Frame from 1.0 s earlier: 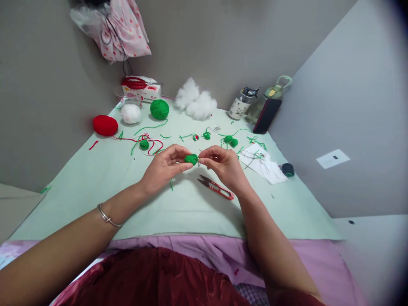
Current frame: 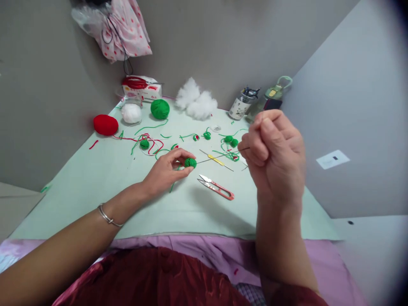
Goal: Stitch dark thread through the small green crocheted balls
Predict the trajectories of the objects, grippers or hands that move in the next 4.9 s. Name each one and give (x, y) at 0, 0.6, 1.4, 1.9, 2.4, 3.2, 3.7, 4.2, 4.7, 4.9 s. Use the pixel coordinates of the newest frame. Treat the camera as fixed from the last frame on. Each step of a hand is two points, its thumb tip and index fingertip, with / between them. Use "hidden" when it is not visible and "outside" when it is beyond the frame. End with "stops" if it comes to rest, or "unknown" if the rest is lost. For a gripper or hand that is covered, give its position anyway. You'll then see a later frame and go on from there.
small green crocheted ball: (190, 163) (190, 156) (188, 156) (187, 156) (188, 156) (188, 157) (189, 164) (195, 172) (196, 174) (194, 166)
sewing needle with dark thread: (245, 149) (202, 162) (200, 162) (197, 162) (197, 162) (193, 163) (209, 156) (223, 150) (225, 153) (222, 150)
left hand: (193, 168)/(194, 161) (193, 160)/(193, 152) (191, 161)/(192, 151) (191, 160)/(190, 151) (192, 161)/(191, 152) (192, 163)/(191, 153) (193, 169)/(195, 162) (199, 172)/(200, 166) (200, 170)/(198, 171) (195, 166)/(197, 162)
right hand: (260, 119)/(258, 130) (207, 161)/(202, 164) (205, 162)/(201, 168) (201, 165)/(197, 168) (202, 165)/(198, 170) (191, 162)/(196, 167) (193, 160)/(195, 164) (225, 137)/(229, 142) (226, 141)/(234, 145) (225, 142)/(230, 142)

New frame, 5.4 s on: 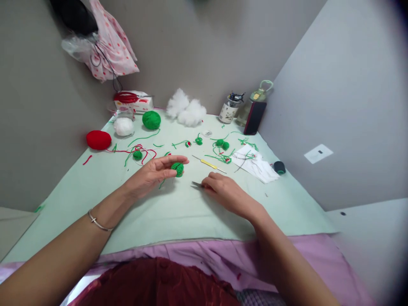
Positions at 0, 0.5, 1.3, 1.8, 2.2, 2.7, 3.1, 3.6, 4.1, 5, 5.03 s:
small green crocheted ball: (178, 169) (182, 175) (182, 178) (183, 180) (178, 169) (167, 158) (166, 162) (140, 146) (135, 133) stops
orange thread snips: (200, 185) (195, 169) (190, 175) (191, 178) (202, 177) (195, 181) stops
sewing needle with dark thread: hidden hidden hidden hidden hidden (190, 155) (199, 151) (197, 151) (183, 167) (180, 174) (181, 172)
left hand: (179, 172)/(186, 160) (183, 180)/(191, 159) (184, 184)/(191, 160) (184, 186)/(191, 161) (179, 170)/(186, 155) (166, 153)/(176, 151) (169, 156)/(174, 161) (146, 149)/(148, 143) (192, 185)/(194, 169) (183, 174)/(182, 177) (183, 175)/(182, 177)
right hand: (209, 189)/(206, 191) (198, 169)/(204, 184) (190, 173)/(193, 185) (189, 174)/(192, 186) (197, 165)/(193, 164) (193, 152)/(191, 158) (202, 146)/(199, 152) (200, 148)/(198, 152) (190, 160)/(187, 165) (192, 162)/(191, 162) (188, 167)/(186, 166)

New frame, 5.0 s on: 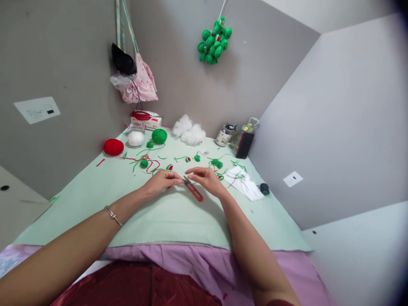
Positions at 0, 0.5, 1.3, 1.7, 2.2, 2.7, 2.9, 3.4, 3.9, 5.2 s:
spool of black thread: (265, 189) (265, 189) (265, 189) (264, 190) (266, 182) (193, 168) (178, 171) (176, 174) (173, 177) (142, 169)
sewing needle with dark thread: (184, 178) (192, 173) hidden hidden (216, 198) stops
left hand: (184, 182)/(182, 185) (184, 182)/(181, 185) (183, 182)/(182, 184) (191, 180)/(189, 182) (216, 189)/(217, 184) (185, 174)/(185, 171) (176, 173)/(175, 171) (172, 177)/(170, 189) (169, 179)/(162, 194) (134, 173)/(143, 166)
right hand: (189, 176)/(187, 175) (193, 175)/(193, 178) (264, 173)/(267, 167) (265, 191)/(262, 185) (264, 180)/(263, 177) (202, 165)/(198, 160) (188, 169)/(186, 165) (187, 168)/(181, 170) (188, 173)/(188, 176) (203, 201)/(204, 208)

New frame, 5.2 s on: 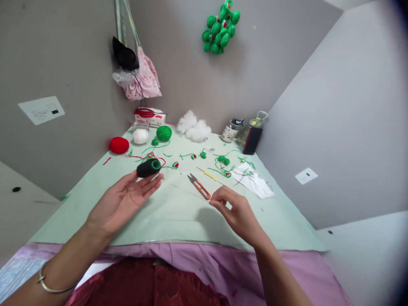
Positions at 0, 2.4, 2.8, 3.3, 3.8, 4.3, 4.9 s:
spool of black thread: (149, 168) (295, 205) (247, 204) (305, 215) (259, 206) (316, 221) (292, 210)
long strand of black thread: (182, 189) hidden (133, 183) (172, 188) (151, 184) (174, 189) (189, 191)
right hand: (212, 201)/(214, 208) (308, 211)/(311, 223) (268, 203)/(268, 223) (322, 224)/(321, 233) (276, 207)/(270, 219) (330, 230)/(332, 241) (310, 217)/(305, 225)

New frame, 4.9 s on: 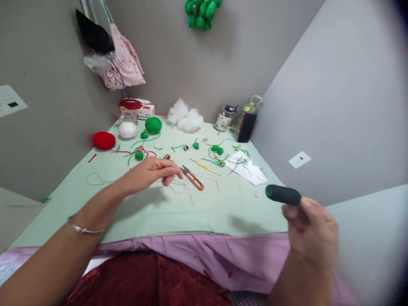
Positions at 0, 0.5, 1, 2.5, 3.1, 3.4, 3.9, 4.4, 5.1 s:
spool of black thread: (283, 195) (244, 196) (290, 199) (295, 195) (256, 192) (294, 199) (228, 195) (287, 200) (186, 155)
long strand of black thread: (173, 184) (149, 180) (163, 178) (163, 177) (121, 180) (163, 176) (161, 175) (164, 176) (168, 178)
left hand: (179, 171)/(180, 182) (220, 221)/(226, 176) (142, 161)/(143, 151) (149, 167)/(147, 164) (193, 176)/(195, 188) (143, 160)/(145, 157) (216, 215)/(222, 202) (142, 165)/(142, 163) (192, 158)/(192, 153)
right hand: (300, 200)/(295, 209) (261, 197)/(257, 208) (305, 204)/(302, 209) (312, 204)/(307, 206) (270, 194)/(265, 202) (308, 206)/(306, 211) (244, 194)/(239, 204) (301, 204)/(297, 208) (206, 158)/(204, 159)

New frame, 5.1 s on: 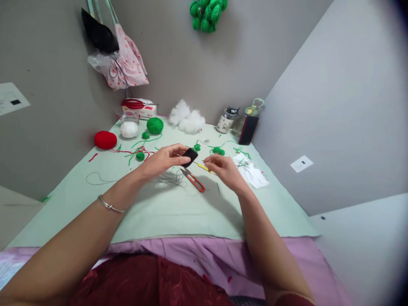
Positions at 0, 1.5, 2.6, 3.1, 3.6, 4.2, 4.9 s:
orange thread snips: (193, 180) (196, 164) (208, 162) (279, 159) (232, 180) (235, 185) (241, 196)
spool of black thread: (189, 157) (180, 152) (198, 170) (269, 160) (266, 175) stops
left hand: (194, 160)/(195, 154) (175, 147)/(184, 150) (190, 162)/(197, 165) (182, 151)/(190, 156) (177, 148)/(191, 155) (167, 149)/(178, 150) (104, 175)/(98, 181)
right hand: (208, 160)/(205, 161) (197, 166)/(191, 164) (198, 163)/(195, 162) (270, 165)/(273, 161) (232, 181)/(232, 177) (187, 162)/(187, 166) (190, 159)/(191, 164)

